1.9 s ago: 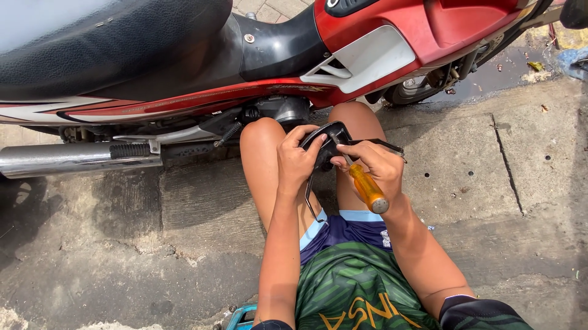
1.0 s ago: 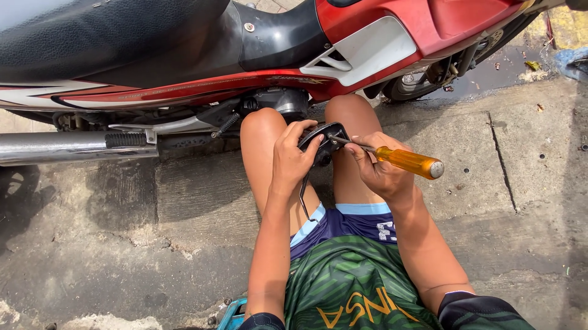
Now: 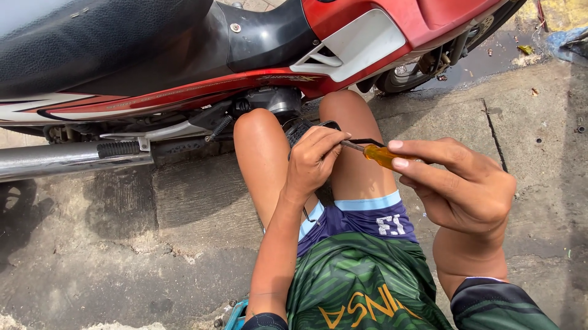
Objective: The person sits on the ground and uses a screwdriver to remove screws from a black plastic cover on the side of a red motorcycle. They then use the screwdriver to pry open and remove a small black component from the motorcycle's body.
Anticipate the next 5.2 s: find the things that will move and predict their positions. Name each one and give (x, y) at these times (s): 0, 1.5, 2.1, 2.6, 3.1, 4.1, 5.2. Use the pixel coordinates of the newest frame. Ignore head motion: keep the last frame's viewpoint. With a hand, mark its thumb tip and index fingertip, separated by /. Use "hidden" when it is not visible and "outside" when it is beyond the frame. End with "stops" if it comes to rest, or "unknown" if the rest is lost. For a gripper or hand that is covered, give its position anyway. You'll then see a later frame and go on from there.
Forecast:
yellow-handled screwdriver: (373, 152) (378, 144) (377, 150) (375, 151) (380, 147) (375, 148) (359, 135)
black plastic motorcycle part with bracket and wire: (314, 138) (327, 138) (327, 137) (326, 137) (327, 137) (327, 138) (318, 131)
left hand: (340, 141)/(348, 135) (324, 134)/(330, 130) (324, 135)/(329, 130) (327, 135)/(330, 130) (327, 134)/(331, 130) (326, 133)/(334, 129) (310, 128)/(320, 119)
right hand: (404, 169)/(397, 161) (411, 164)/(404, 146) (413, 180)/(410, 145) (405, 182)/(406, 149) (413, 169)/(413, 148) (402, 163)/(394, 162) (378, 147)/(386, 140)

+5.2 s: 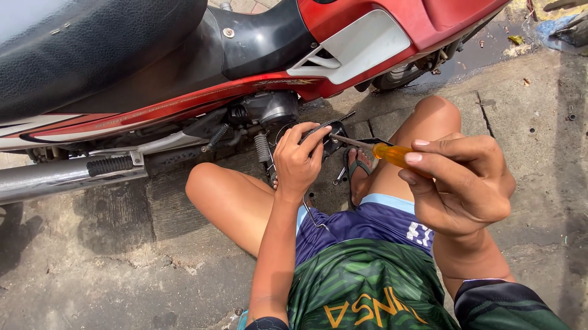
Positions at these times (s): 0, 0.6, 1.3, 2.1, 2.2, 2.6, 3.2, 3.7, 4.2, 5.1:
yellow-handled screwdriver: (381, 151) (381, 143) (358, 136) (357, 148) (357, 148) (360, 142) (358, 144) (359, 147) (361, 144) (353, 151)
left hand: (317, 136)/(328, 128) (323, 133)/(325, 124) (312, 130)/(314, 125) stops
right hand: (403, 164)/(412, 157) (424, 160)/(422, 134) (392, 139)/(385, 130) (392, 167)/(380, 150) (388, 161)/(388, 146) (397, 154)/(390, 128) (378, 156)/(377, 142) (366, 155)/(375, 151) (390, 145)/(385, 142) (356, 164)/(374, 150)

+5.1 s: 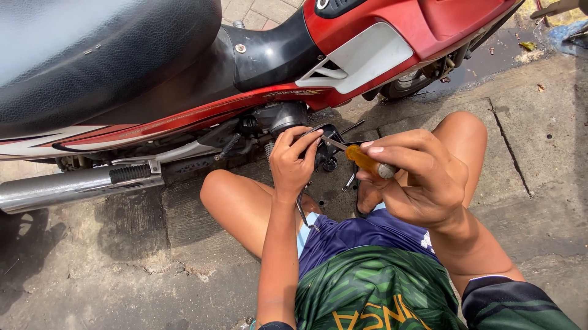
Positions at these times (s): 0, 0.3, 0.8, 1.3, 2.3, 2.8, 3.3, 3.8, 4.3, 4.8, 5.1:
yellow-handled screwdriver: (355, 154) (360, 147) (358, 152) (364, 145) (369, 145) (370, 151) (364, 159) (375, 149) (389, 153) stops
left hand: (317, 137)/(321, 132) (319, 138)/(322, 133) (322, 139)/(326, 132) (319, 139)/(323, 134) (321, 139)/(326, 134) (319, 138)/(323, 133) (320, 138)/(325, 132) (319, 139)/(325, 134) (319, 139)/(324, 134) (320, 142)/(327, 132) (328, 143)/(328, 132)
right hand: (358, 167)/(374, 152) (367, 149)/(373, 142) (358, 161)/(365, 145) (358, 154)/(389, 135) (365, 146)/(399, 134) (367, 164)/(382, 139) (352, 175)/(368, 156) (381, 157)/(400, 144) (397, 156)/(422, 146) stops

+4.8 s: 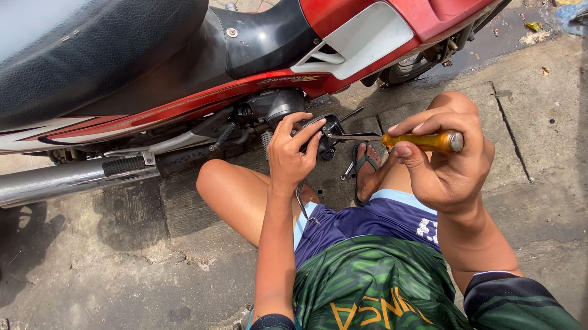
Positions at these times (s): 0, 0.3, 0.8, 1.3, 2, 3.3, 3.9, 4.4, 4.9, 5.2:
right hand: (398, 140)/(422, 131) (399, 145)/(421, 135) (394, 159)/(407, 151) (384, 160)/(413, 139) (414, 144)/(417, 130) (404, 163)/(422, 153) (410, 166)/(428, 135) (414, 151)/(422, 135) (420, 151)/(433, 123) (415, 152)/(426, 126)

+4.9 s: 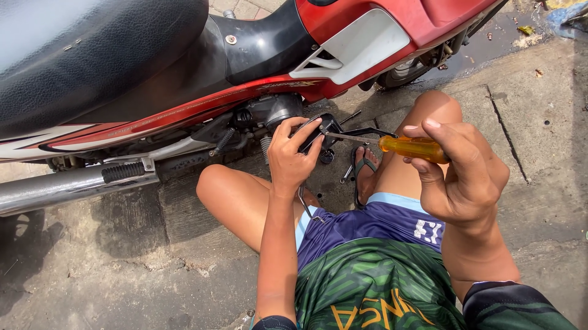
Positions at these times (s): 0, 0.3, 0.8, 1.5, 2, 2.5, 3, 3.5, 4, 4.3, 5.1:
yellow-handled screwdriver: (387, 144) (386, 144) (386, 144) (389, 137) (392, 137) (385, 135) (379, 128) (379, 128) (377, 133) (379, 124) (381, 125)
black plastic motorcycle part with bracket and wire: (322, 132) (323, 132) (323, 131) (325, 128) (326, 127) (324, 125) (322, 120) stops
left hand: (320, 134)/(319, 120) (319, 134)/(319, 121) (320, 133)/(319, 119) (323, 130)/(322, 116) (324, 130)/(323, 116) (323, 129)/(321, 114) (320, 123)/(329, 115) (314, 121)/(323, 116) (315, 120)/(324, 114) (319, 120)/(321, 108) (320, 120)/(321, 108)
right hand: (417, 153)/(428, 125) (412, 153)/(422, 128) (411, 149)/(416, 134) (439, 141)/(428, 117) (436, 138)/(429, 117) (432, 141)/(424, 115) (422, 138)/(413, 112) (422, 138)/(412, 115) (414, 143)/(405, 126) (412, 129)/(404, 119) (407, 119)/(409, 109)

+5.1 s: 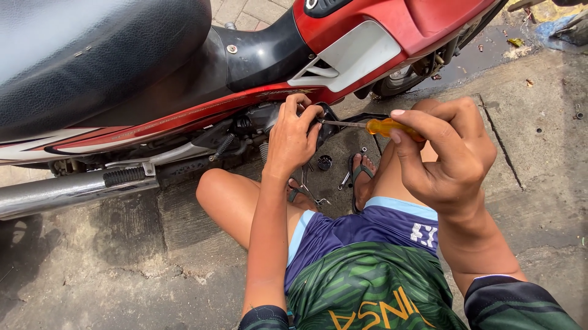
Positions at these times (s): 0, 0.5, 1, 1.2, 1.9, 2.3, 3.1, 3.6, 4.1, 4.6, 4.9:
yellow-handled screwdriver: (374, 126) (371, 125) (375, 119) (374, 120) (368, 124) (371, 119) (363, 126) (370, 119) (373, 113) (373, 126) (376, 114)
right hand: (398, 120)/(399, 111) (403, 123)/(403, 97) (409, 124)/(435, 74) (408, 117)/(412, 86) (391, 121)/(397, 89) (387, 121)/(404, 77) (390, 127)/(389, 88) (390, 112)/(413, 75) (396, 105)/(414, 82) (410, 134)/(406, 128) (402, 110)/(427, 91)

